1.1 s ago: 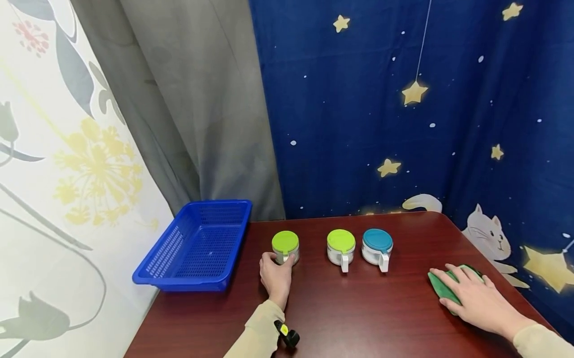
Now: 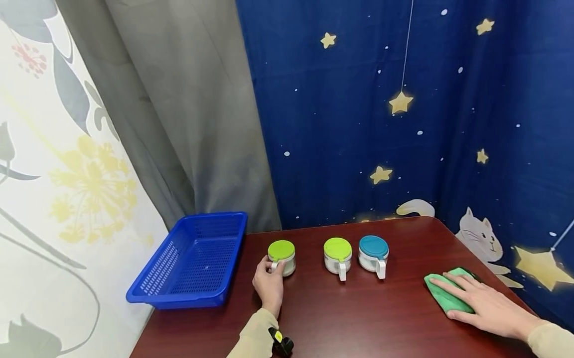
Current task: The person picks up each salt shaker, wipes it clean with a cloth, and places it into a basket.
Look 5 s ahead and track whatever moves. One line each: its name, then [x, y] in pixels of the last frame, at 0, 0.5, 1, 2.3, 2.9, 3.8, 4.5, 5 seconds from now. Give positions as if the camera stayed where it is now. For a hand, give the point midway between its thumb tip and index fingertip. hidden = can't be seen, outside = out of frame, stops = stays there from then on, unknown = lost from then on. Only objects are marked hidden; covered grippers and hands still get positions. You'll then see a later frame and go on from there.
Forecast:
salt shaker with green lid: [282, 258] [285, 255] [284, 248] [300, 245] [302, 241] [298, 241] [299, 247] [297, 246]
green cloth: [453, 291] [449, 285] [437, 275] [328, 247] [331, 265] [326, 262] [332, 249] [329, 266]
left hand: [274, 264] [273, 261] [268, 252] [289, 253] [285, 247] [280, 250] [279, 249] [273, 250]
right hand: [436, 297] [433, 292] [429, 283] [318, 266] [316, 283] [315, 277] [319, 265] [318, 279]

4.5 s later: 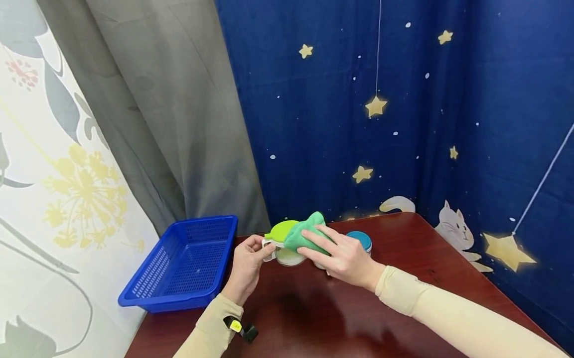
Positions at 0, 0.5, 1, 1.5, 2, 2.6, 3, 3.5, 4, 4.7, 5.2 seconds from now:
salt shaker with green lid: [284, 242] [282, 240] [286, 243] [287, 245] [292, 246] [288, 245] [294, 247] [294, 250] [292, 251] [301, 261] [304, 265]
green cloth: [307, 234] [305, 248] [311, 245] [310, 244] [313, 242] [322, 254] [326, 257] [323, 238] [325, 245] [324, 238] [326, 244]
left hand: [266, 245] [261, 245] [263, 250] [267, 251] [272, 251] [267, 252] [273, 254] [274, 260] [272, 261] [279, 271] [282, 275]
right hand: [301, 255] [301, 268] [307, 263] [307, 258] [306, 244] [313, 252] [315, 249] [319, 243] [321, 250] [325, 245] [323, 256]

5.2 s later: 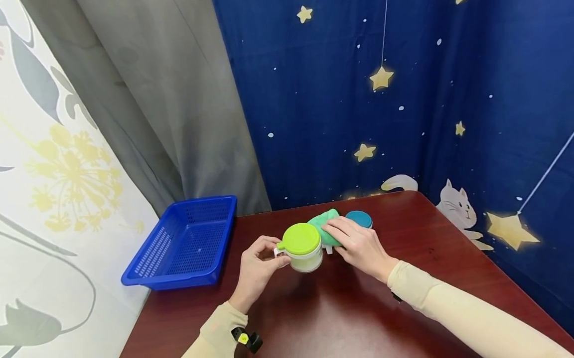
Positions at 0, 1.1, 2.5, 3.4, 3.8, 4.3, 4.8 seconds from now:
salt shaker with green lid: [302, 247] [310, 255] [301, 252] [288, 236] [285, 232] [281, 225] [280, 226]
green cloth: [325, 226] [315, 224] [319, 228] [320, 218] [306, 223] [302, 226] [302, 226]
left hand: [280, 256] [284, 262] [278, 259] [271, 251] [275, 247] [271, 242] [269, 240]
right hand: [322, 238] [318, 238] [317, 242] [323, 229] [307, 233] [299, 240] [299, 239]

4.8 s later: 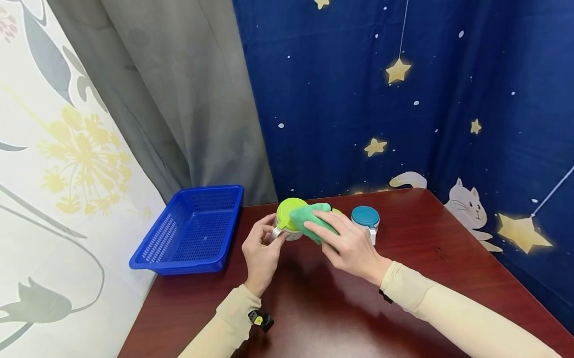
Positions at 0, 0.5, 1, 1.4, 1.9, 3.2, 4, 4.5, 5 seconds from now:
salt shaker with green lid: [290, 219] [294, 221] [294, 216] [293, 225] [296, 228] [299, 231] [302, 233] [303, 233] [300, 246]
left hand: [279, 233] [279, 237] [281, 240] [280, 241] [280, 245] [283, 247] [285, 249] stops
right hand: [310, 233] [320, 223] [302, 243] [310, 228] [311, 224] [311, 227] [314, 223] [313, 224] [298, 241]

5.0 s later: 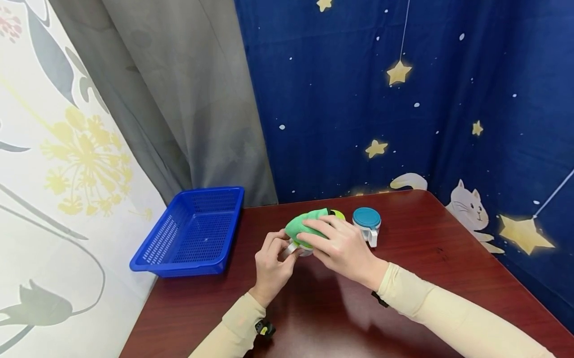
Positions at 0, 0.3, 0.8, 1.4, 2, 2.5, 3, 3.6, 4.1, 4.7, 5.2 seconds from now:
salt shaker with green lid: [302, 248] [302, 240] [301, 236] [297, 237] [281, 208] [234, 187] [206, 189] [199, 208] [205, 212] [210, 212] [210, 212]
green cloth: [307, 226] [311, 218] [319, 211] [310, 219] [330, 217] [347, 222] [351, 224] [352, 228] [353, 230] [354, 230] [359, 228]
left hand: [292, 250] [289, 250] [289, 250] [284, 243] [253, 213] [208, 190] [186, 193] [186, 211] [194, 221] [189, 213] [215, 197]
right hand: [300, 242] [308, 230] [314, 221] [306, 232] [327, 228] [342, 232] [346, 234] [350, 236] [350, 238] [352, 238] [357, 235]

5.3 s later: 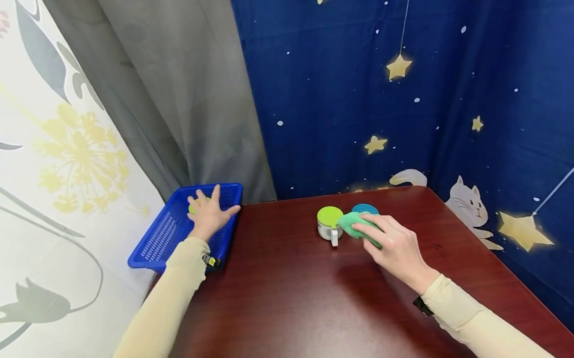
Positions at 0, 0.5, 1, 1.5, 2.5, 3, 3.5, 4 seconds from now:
salt shaker with green lid: [330, 223] [330, 223] [330, 223] [330, 223] [335, 217] [339, 224] [342, 232] [335, 228]
green cloth: [357, 226] [365, 227] [374, 230] [377, 229] [377, 231] [370, 232] [359, 230] [344, 229]
left hand: [222, 195] [284, 213] [324, 220] [326, 222] [325, 220] [323, 225] [320, 231] [314, 221]
right hand: [355, 232] [361, 234] [370, 237] [374, 237] [373, 238] [367, 238] [354, 236] [340, 235]

